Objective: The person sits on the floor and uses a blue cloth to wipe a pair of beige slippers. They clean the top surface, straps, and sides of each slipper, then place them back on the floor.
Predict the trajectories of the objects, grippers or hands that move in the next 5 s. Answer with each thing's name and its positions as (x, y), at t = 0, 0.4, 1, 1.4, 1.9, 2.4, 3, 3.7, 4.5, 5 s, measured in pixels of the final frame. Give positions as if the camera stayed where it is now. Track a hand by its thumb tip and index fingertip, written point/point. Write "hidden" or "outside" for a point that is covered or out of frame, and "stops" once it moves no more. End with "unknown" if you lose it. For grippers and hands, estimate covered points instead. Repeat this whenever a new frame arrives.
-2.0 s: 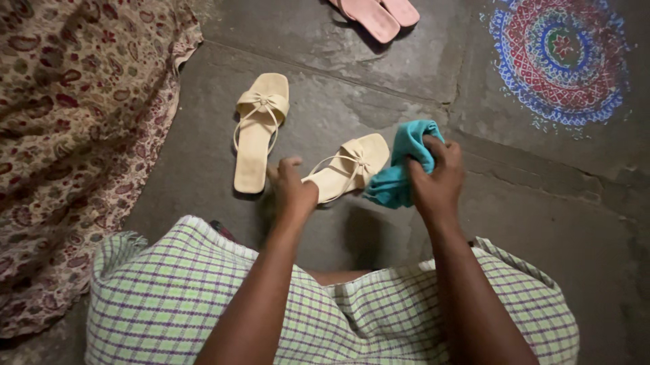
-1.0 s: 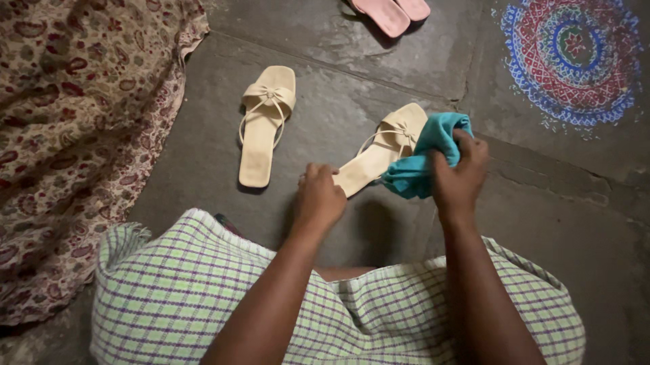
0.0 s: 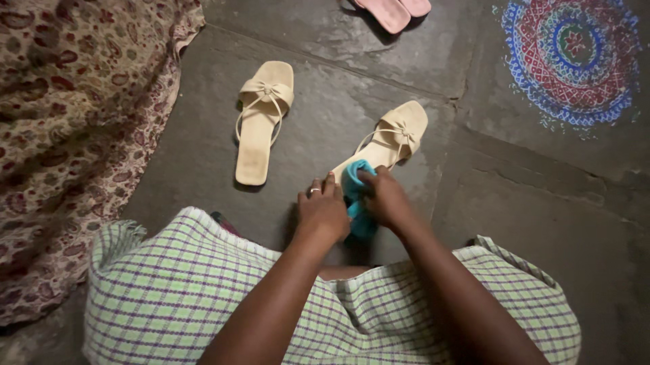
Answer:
blue cloth: (359, 196) (367, 183) (365, 170) (365, 181) (379, 169) (394, 158) (396, 158) (373, 188) stops
beige slipper: (384, 147) (388, 143) (386, 126) (398, 132) (396, 134) (388, 137) (387, 136) (397, 140) (401, 135) (404, 135)
left hand: (349, 221)/(335, 183) (350, 221)/(336, 184) (351, 225)/(335, 183) (352, 224)/(337, 182) (341, 217)/(338, 180) (339, 217)/(336, 181) stops
right hand: (371, 195)/(364, 172) (380, 172)/(379, 150) (369, 159)/(370, 137) (368, 177)/(366, 151) (385, 169)/(393, 140) (398, 160)/(408, 135) (404, 161)/(408, 134) (379, 175)/(384, 150) (374, 177)/(374, 151) (376, 176)/(382, 146)

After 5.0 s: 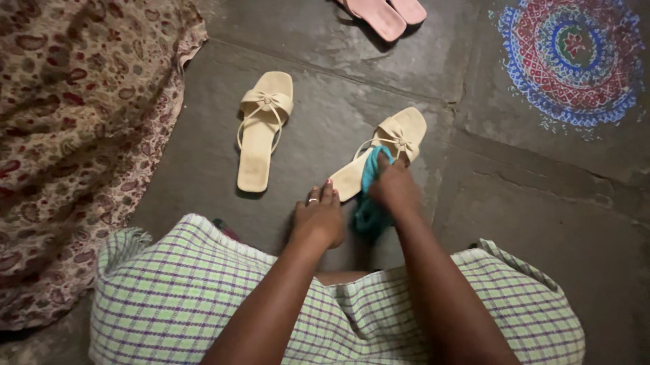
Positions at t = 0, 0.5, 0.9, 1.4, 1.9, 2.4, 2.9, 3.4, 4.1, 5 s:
blue cloth: (372, 193) (354, 192) (360, 181) (366, 209) (354, 191) (331, 156) (382, 140) (347, 171) (360, 153) (379, 152)
beige slipper: (382, 150) (393, 142) stops
left hand: (335, 223)/(333, 189) (336, 183)/(333, 174) (354, 174)/(347, 147) (358, 192)/(371, 145) (355, 156)/(362, 165) (310, 126)/(315, 135) (355, 167)/(355, 160) (318, 138)/(306, 119) (323, 154)/(327, 123) (355, 162)/(361, 147)
right hand: (374, 185)/(379, 155) (362, 188)/(349, 165) (364, 164)/(375, 153) (367, 181)/(370, 178) (403, 137)/(422, 108) (376, 158)/(355, 159) (409, 140)/(400, 106) (377, 152)/(389, 132) (390, 148)/(395, 114) (380, 145)/(376, 138)

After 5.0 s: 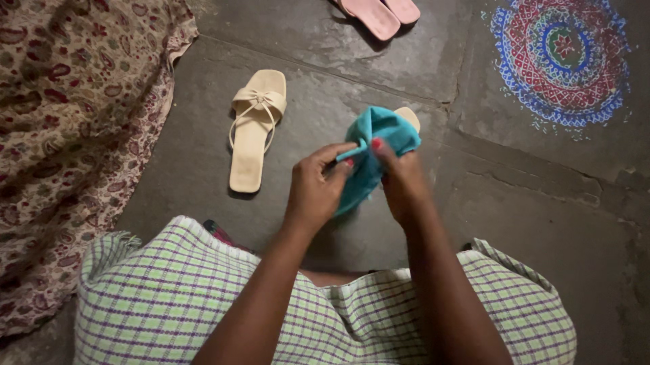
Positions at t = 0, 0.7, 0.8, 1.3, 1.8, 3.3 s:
blue cloth: (374, 150) (410, 136) (390, 149) (370, 144) (354, 156) (404, 127)
beige slipper: (405, 119) (405, 119) (405, 119) (405, 119) (405, 119) (346, 169)
left hand: (350, 161)/(356, 145) (332, 150)/(319, 128) (344, 157)/(324, 121) (365, 162)/(342, 139) (338, 141)/(345, 138) (345, 228)/(328, 192)
right hand: (376, 143)/(372, 136) (429, 133)/(425, 117) (416, 143)/(405, 123) (386, 142)/(379, 140) (359, 162)/(359, 140) (408, 150)/(401, 117)

